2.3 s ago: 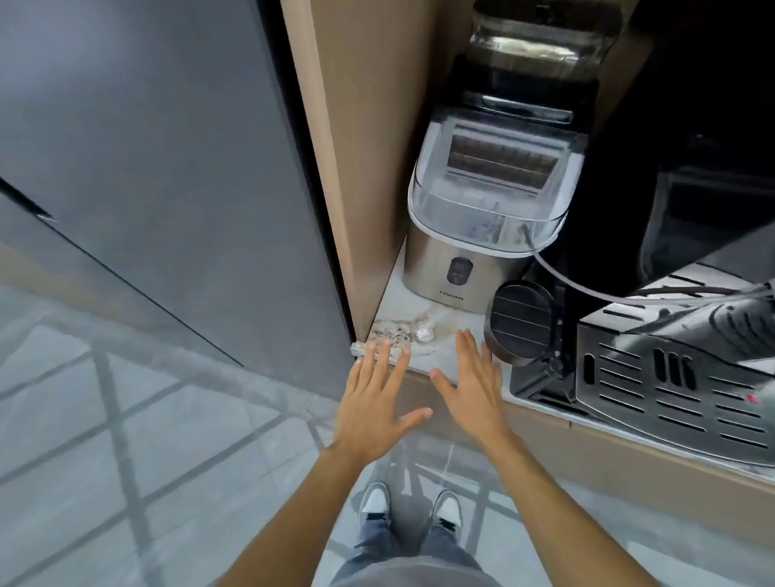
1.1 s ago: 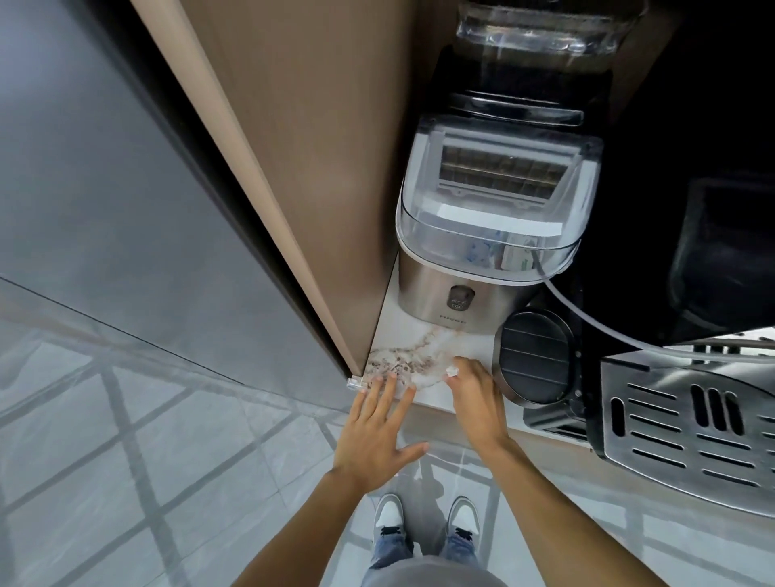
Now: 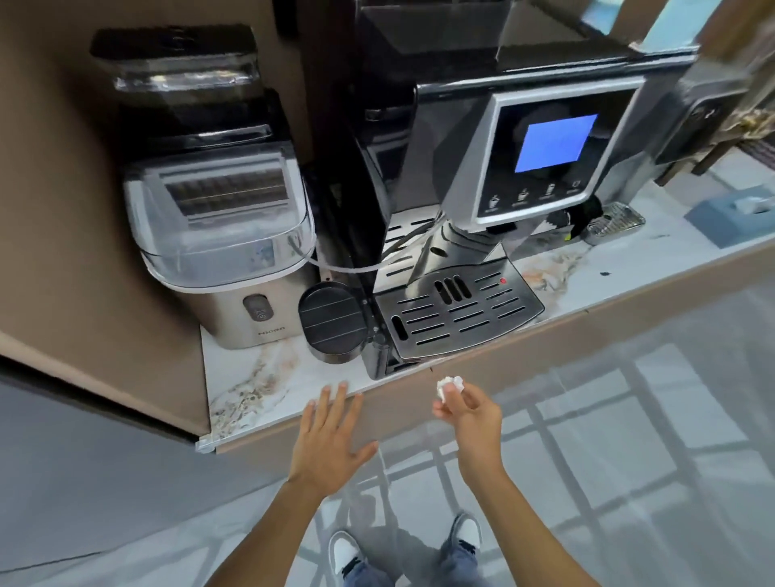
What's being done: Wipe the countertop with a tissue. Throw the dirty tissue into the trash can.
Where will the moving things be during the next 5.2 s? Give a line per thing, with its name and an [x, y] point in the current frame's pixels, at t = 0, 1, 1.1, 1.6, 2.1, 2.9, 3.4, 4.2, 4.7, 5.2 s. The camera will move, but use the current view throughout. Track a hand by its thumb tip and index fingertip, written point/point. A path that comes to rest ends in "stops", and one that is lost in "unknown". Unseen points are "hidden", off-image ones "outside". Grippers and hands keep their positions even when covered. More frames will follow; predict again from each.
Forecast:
crumpled white tissue: [449, 386] [716, 364] [731, 361] [772, 289] outside [746, 191] [746, 141] [686, 107] hidden hidden
left hand: [375, 441]/[354, 397] [558, 381]/[530, 346] [571, 369]/[544, 333] [634, 347]/[617, 316] [675, 308]/[658, 282] [679, 267]/[651, 248] [681, 264]/[651, 248] [678, 272]/[648, 250] [676, 271]/[646, 251] [669, 274]/[647, 252]
right hand: [448, 385]/[440, 386] [703, 364]/[690, 362] [721, 362]/[706, 360] [758, 293]/[749, 293] outside/[768, 247] [733, 197]/[726, 198] [731, 147]/[727, 147] [677, 109]/[670, 111] [699, 111]/[694, 107] outside

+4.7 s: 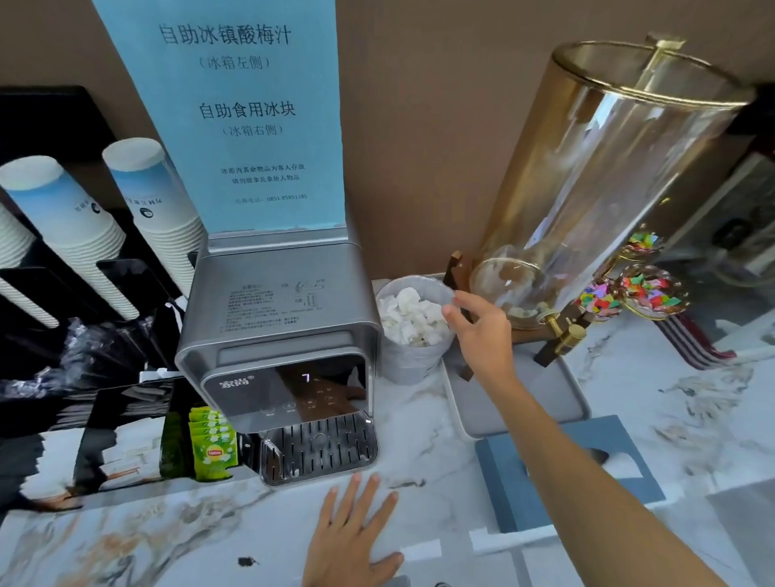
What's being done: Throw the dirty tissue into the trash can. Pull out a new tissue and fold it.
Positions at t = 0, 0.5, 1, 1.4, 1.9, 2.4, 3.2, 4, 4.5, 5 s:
white tissue sheet: [619, 465] [619, 465] [569, 468] [558, 456] [486, 468] [396, 546] [336, 572] outside outside outside
left hand: [399, 564]/[387, 500] [395, 564]/[389, 502] [394, 550]/[373, 511] [377, 553]/[353, 517] [425, 505]/[376, 434] [322, 524]/[324, 508] outside outside outside outside
right hand: [447, 307]/[455, 294] [604, 455]/[611, 440] [601, 462]/[595, 455] [580, 417]/[571, 416] [509, 419]/[505, 439] [444, 469]/[426, 443] [398, 550]/[395, 524] [316, 512]/[335, 531] [303, 538]/[297, 550] [277, 506]/[284, 515]

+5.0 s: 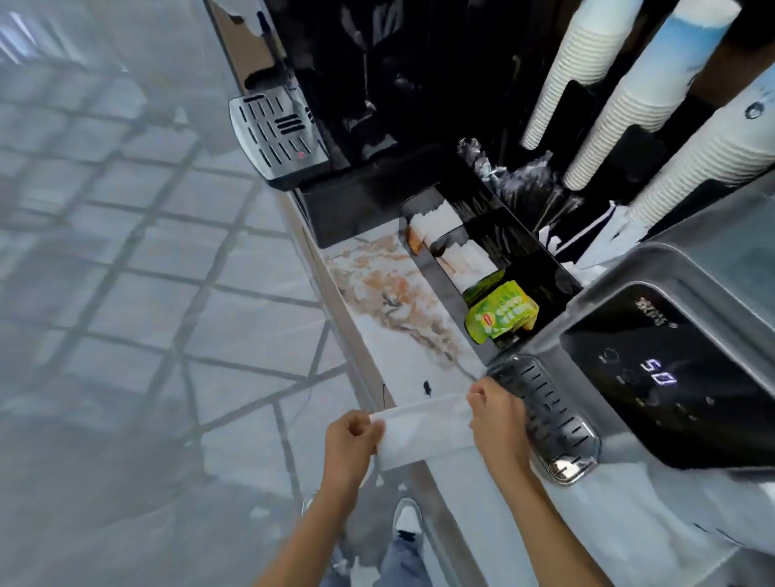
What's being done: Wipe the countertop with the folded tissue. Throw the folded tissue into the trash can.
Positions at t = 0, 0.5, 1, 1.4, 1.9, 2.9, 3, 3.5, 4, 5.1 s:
white tissue sheet: [423, 431] [413, 397] [399, 403] [395, 402] [397, 391] [382, 391] [381, 392] [379, 396] [370, 406] [431, 394]
left hand: [378, 424]/[376, 434] [365, 399]/[364, 409] [355, 407]/[358, 416] [339, 409]/[328, 400] [355, 397]/[393, 382] [358, 404]/[392, 394] [358, 405]/[392, 396] [348, 410]/[385, 395] [342, 413]/[359, 399] [421, 409]/[434, 379]
right hand: [478, 398]/[476, 408] [452, 377]/[453, 351] [411, 399]/[421, 364] [395, 411]/[413, 369] [391, 412]/[407, 371] [357, 432]/[371, 390] [355, 432]/[370, 390] [344, 438]/[359, 394] [326, 445]/[339, 400] [458, 416]/[442, 435]

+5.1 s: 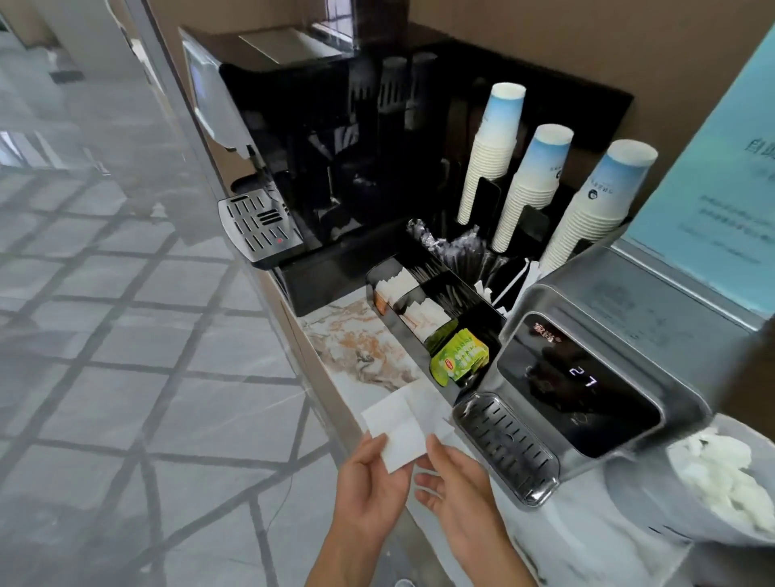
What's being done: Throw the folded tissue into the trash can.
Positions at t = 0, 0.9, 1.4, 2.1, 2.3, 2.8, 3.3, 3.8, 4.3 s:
white tissue sheet: [401, 426] outside outside outside outside [749, 586] [731, 566] [760, 482] [733, 477]
left hand: [394, 441]/[403, 414] [606, 559]/[609, 572] outside [742, 535]/[770, 567] [748, 546]/[740, 561] [720, 550]/[712, 552] [700, 529]/[688, 543] [663, 505]/[691, 523] [677, 517]/[702, 531]
right hand: [424, 441]/[414, 462] outside outside outside outside outside outside outside [764, 501]/outside

